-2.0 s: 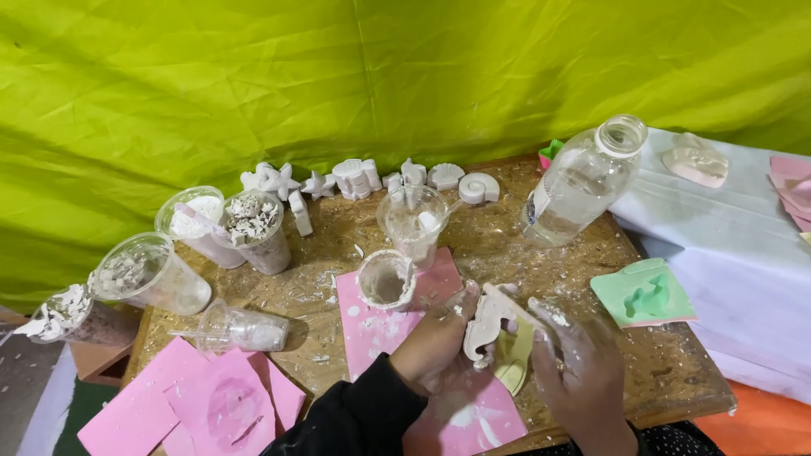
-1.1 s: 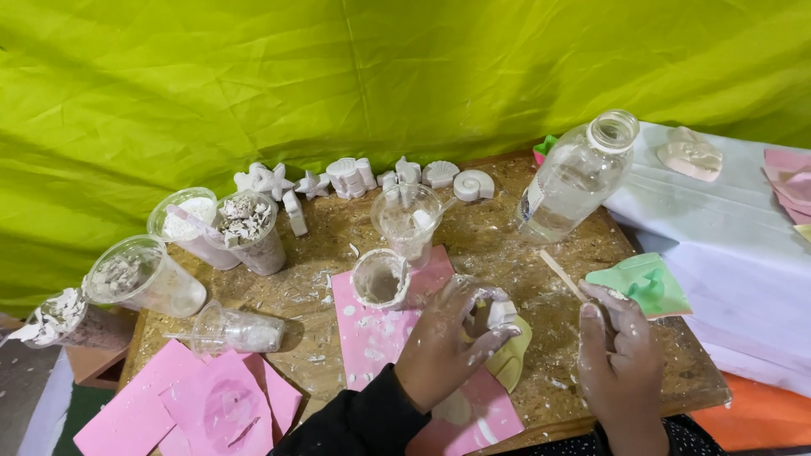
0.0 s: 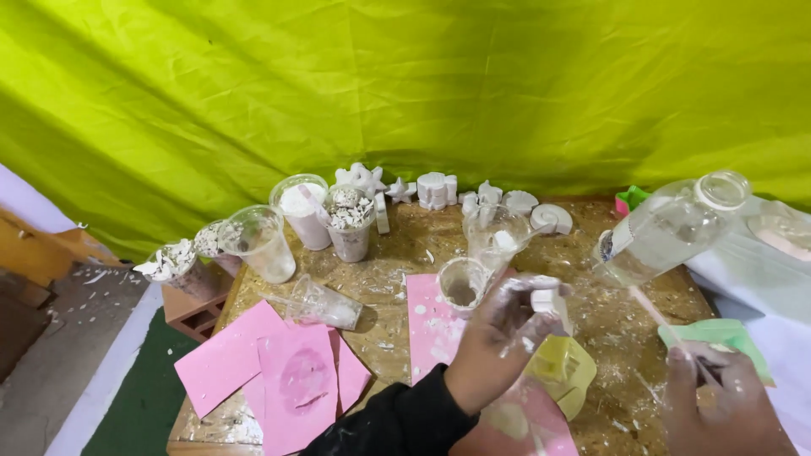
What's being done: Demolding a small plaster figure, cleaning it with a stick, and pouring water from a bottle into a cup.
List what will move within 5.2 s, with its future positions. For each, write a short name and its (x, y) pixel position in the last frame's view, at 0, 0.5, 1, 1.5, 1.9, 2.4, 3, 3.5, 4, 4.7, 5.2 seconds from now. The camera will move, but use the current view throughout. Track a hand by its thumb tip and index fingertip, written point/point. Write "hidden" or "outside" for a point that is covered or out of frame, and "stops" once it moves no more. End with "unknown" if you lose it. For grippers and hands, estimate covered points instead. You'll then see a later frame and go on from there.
small white plaster seahorse figure: (549, 305) (447, 317) (407, 312) (457, 336) (503, 347) (554, 339) (569, 272) (546, 211) (485, 188) (469, 182) (469, 187)
wooden craft stick: (656, 317) (580, 328) (438, 363) (440, 372) (442, 379) stops
left hand: (553, 319)/(554, 289) (421, 313)/(418, 301) (397, 320)/(383, 291) (458, 353)/(448, 319) (510, 364)/(496, 334) (531, 379)/(524, 333) (430, 332)/(410, 300) (435, 337)/(415, 303) (446, 334)/(423, 308) (432, 334)/(419, 301) (433, 336)/(421, 304)
right hand: (676, 350)/(682, 372) (616, 367)/(625, 358) (462, 392)/(455, 371) (497, 379)/(507, 338) (515, 398)/(538, 360) (550, 369)/(575, 331) (578, 278)/(580, 244) (530, 224)/(558, 198) (478, 208)/(491, 176) (456, 205)/(481, 192) (459, 203)/(486, 200)

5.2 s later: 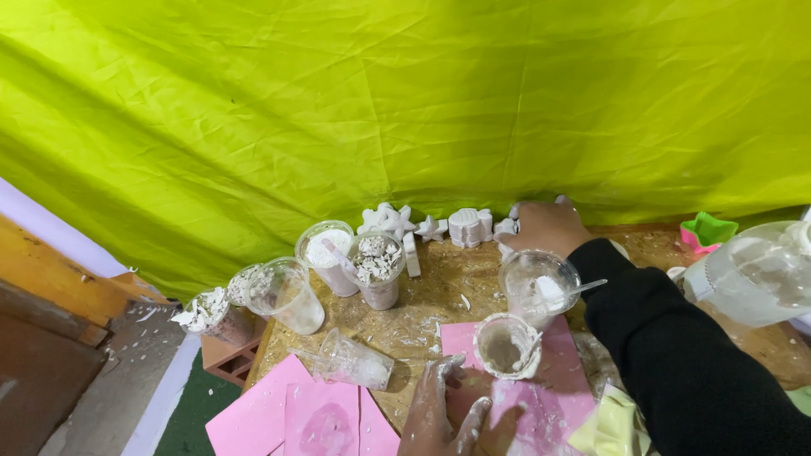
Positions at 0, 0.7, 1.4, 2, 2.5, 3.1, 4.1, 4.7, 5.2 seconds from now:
yellow silicone seahorse mold: (612, 427) (612, 427) (612, 421) (619, 427) (616, 423) (656, 401) (558, 452) (646, 403) (685, 360)
left hand: (480, 403)/(463, 362) (476, 399)/(465, 361) (471, 395)/(441, 350) (469, 396)/(460, 371) (470, 396)/(461, 370) (480, 415)/(475, 389) (523, 447)/(531, 445) (491, 416)/(502, 416) (462, 385)/(472, 410)
right hand: (499, 239)/(529, 234) (586, 261)/(573, 252) outside/(620, 428) outside/(614, 430) outside/(602, 418) (662, 437)/(668, 406) outside/(589, 420) outside/(677, 425) (684, 406)/(674, 368)

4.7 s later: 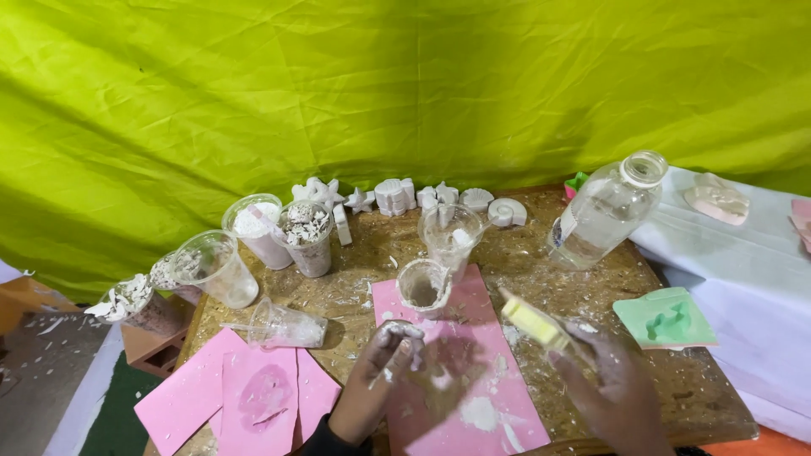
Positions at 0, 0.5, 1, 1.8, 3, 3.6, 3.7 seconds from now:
yellow silicone seahorse mold: (533, 323) (565, 289) (576, 293) stops
yellow silicone shell mold: hidden outside outside outside outside outside (745, 282)
pink paper square with flower-shaped stain: hidden hidden outside outside outside outside (722, 343)
left hand: (408, 347)/(420, 349) (386, 329)/(396, 350) (389, 345)/(385, 338) (365, 326)/(369, 321) (367, 322)/(374, 320) (404, 346)/(414, 351) (422, 366)/(429, 360)
right hand: (557, 359)/(559, 339) (565, 325)/(559, 298) (712, 324)/(702, 311) outside outside outside (740, 344)/(730, 304)

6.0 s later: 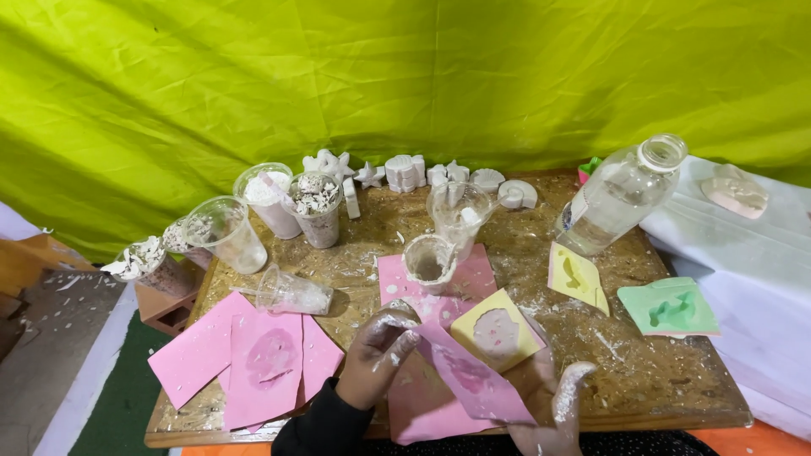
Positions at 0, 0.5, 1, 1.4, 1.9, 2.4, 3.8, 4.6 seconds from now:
yellow silicone shell mold: (497, 332) (522, 322) (550, 311) (542, 312) (544, 317) (542, 315) (534, 329) (534, 339)
pink paper square with flower-shaped stain: (471, 374) (395, 351) (266, 373) (265, 363) stops
white plaster scallop shell: (495, 332) (521, 322) (550, 310) (542, 309) (542, 315) (540, 313) (533, 327) (537, 335)
left hand: (414, 336)/(417, 324) (337, 359)/(348, 354) (228, 414)/(234, 402) (214, 409)/(226, 382) (507, 322)/(497, 297) (528, 307)/(518, 289) (515, 297)/(509, 295) (518, 297)/(504, 303)

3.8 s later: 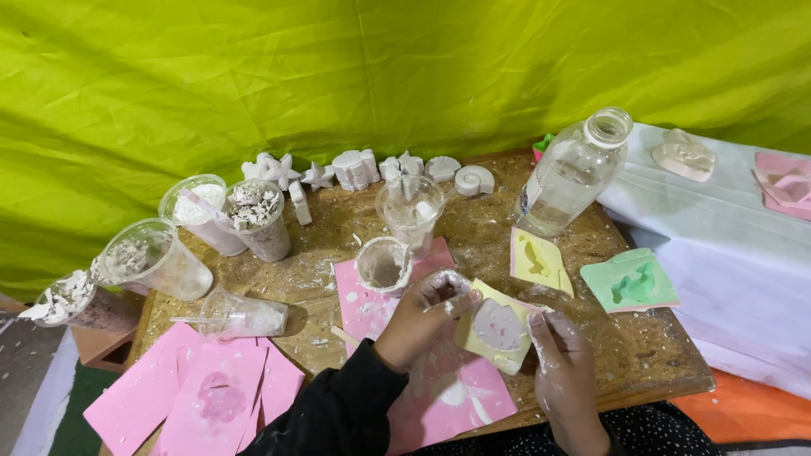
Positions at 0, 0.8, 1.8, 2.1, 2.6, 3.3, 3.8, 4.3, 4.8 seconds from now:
yellow silicone shell mold: (498, 327) (499, 337) (505, 338) (506, 338) (500, 335) (491, 317) (492, 319) (489, 316) (481, 299)
left hand: (475, 297)/(468, 295) (478, 297)/(463, 305) (478, 295)/(470, 301) (477, 295)/(472, 301) (501, 327)/(476, 309) (482, 308)/(467, 288) (481, 299)/(477, 293) (486, 311)/(481, 293) (484, 309)/(468, 278)
right hand: (536, 320)/(526, 318) (539, 320)/(536, 315) (543, 317)/(547, 312) (542, 317)/(549, 312) (536, 317)/(532, 313) (525, 324)/(522, 314) (530, 320)/(525, 320) (531, 315)/(512, 300) (513, 341)/(520, 301)

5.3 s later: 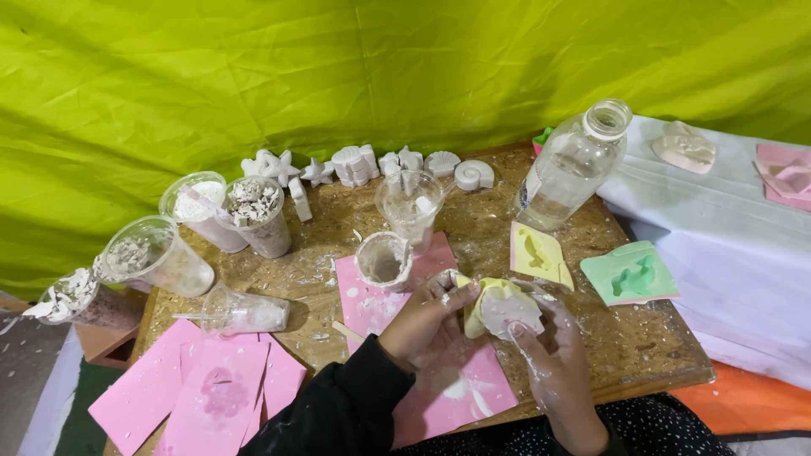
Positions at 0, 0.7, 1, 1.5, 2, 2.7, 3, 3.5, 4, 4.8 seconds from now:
yellow silicone shell mold: (484, 305) (476, 308) (479, 302) (486, 298) (483, 304) (488, 324) (484, 317) (482, 289) (480, 305) (478, 307)
white plaster scallop shell: (509, 312) (509, 321) (504, 325) (493, 336) (509, 332) (515, 311) (508, 303) (512, 309) (489, 225) (447, 153)
left hand: (476, 290)/(483, 288) (467, 279)/(466, 282) (466, 281)/(459, 263) (461, 275)/(461, 260) (468, 281)/(466, 266) (490, 307)/(481, 275) (485, 301)/(473, 267) (493, 308)/(466, 260) (465, 274)/(465, 265) (456, 274)/(452, 264)
right hand: (515, 330)/(532, 304) (509, 335)/(515, 301) (504, 336)/(512, 296) (495, 351)/(511, 325) (523, 359)/(536, 352) (534, 339)/(563, 300) (548, 348)/(567, 289) (501, 345)/(550, 290) (482, 250)/(485, 208) (440, 170)/(441, 133)

